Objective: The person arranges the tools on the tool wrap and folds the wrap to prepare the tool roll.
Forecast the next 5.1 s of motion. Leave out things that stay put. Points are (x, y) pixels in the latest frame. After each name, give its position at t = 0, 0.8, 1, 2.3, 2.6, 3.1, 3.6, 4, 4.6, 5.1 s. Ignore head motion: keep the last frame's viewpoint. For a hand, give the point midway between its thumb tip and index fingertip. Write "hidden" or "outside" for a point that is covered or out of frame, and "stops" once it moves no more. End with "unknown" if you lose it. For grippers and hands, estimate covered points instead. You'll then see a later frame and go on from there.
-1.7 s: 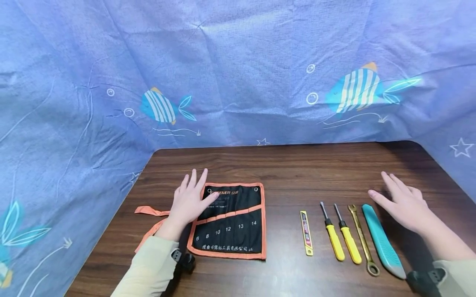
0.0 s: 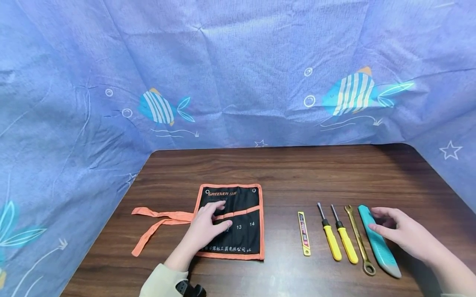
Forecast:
left hand: (228, 213) (236, 224) (236, 225) (235, 223) (231, 225) (228, 227) (228, 228) (227, 231) (228, 226) (232, 232)

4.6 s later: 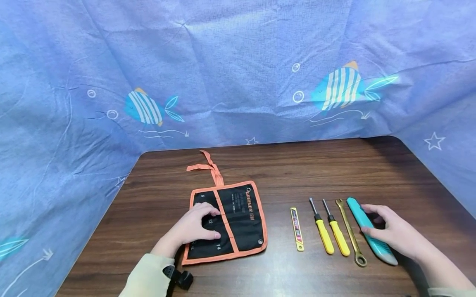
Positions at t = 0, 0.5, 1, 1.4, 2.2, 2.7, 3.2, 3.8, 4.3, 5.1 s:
black tool wrap with orange trim: (226, 223) (226, 223) (225, 222) (225, 222) (226, 221) (228, 213) stops
teal utility knife: (370, 232) (373, 231) (372, 221) (350, 211) (303, 208) (290, 215) (275, 223) (270, 228) (266, 231) (264, 230)
left hand: (220, 226) (225, 232) (226, 232) (229, 235) (232, 242) (233, 238) (235, 236) (238, 240) stops
right hand: (363, 219) (365, 220) (366, 215) (345, 208) (302, 208) (290, 219) (274, 226) (268, 231) (264, 234) (260, 233)

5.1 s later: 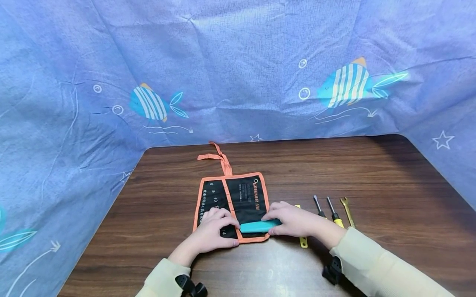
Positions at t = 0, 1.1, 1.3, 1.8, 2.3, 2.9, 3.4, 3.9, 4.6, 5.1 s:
teal utility knife: (269, 227) (262, 230) (262, 230) (262, 230) (261, 229) (250, 231) stops
right hand: (265, 230) (253, 234) (252, 234) (278, 229) (282, 228) (266, 231) (257, 234) (250, 235) (258, 228) (281, 217)

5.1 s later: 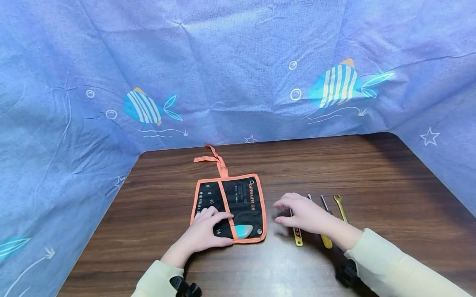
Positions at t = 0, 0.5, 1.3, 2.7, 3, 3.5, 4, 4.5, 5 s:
gold combination wrench: (346, 220) (346, 220) (346, 220) (346, 221) (345, 216) (346, 214) (342, 210) (341, 208) (345, 209)
right hand: (275, 216) (304, 210) (342, 216) (351, 234) (351, 232) (352, 230) (357, 223) (360, 222) (362, 221)

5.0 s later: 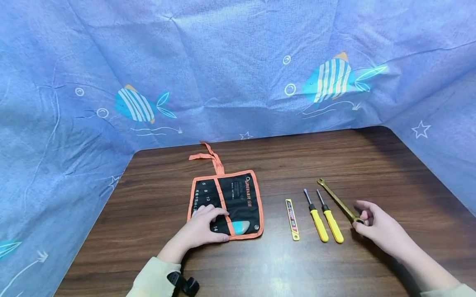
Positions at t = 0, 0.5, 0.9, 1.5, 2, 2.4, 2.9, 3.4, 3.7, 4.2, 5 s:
gold combination wrench: (340, 203) (342, 200) (343, 195) (319, 185) (283, 194) (268, 205) (258, 210) (250, 211) (244, 212) stops
right hand: (357, 215) (349, 204) (347, 198) (324, 189) (287, 199) (272, 209) (261, 212) (253, 213) (247, 214) (249, 213) (266, 210)

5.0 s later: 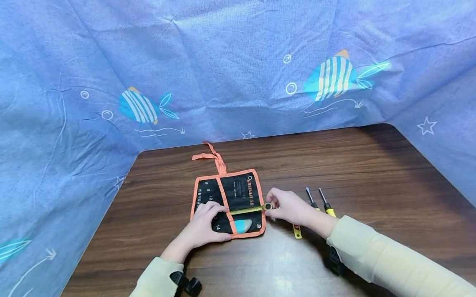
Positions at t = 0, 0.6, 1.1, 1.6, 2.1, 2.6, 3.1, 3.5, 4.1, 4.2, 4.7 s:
gold combination wrench: (246, 210) (242, 211) (236, 212) stops
right hand: (267, 209) (264, 209) (249, 213) (243, 213) (251, 205) (288, 199) (313, 202) (330, 211) (332, 218) stops

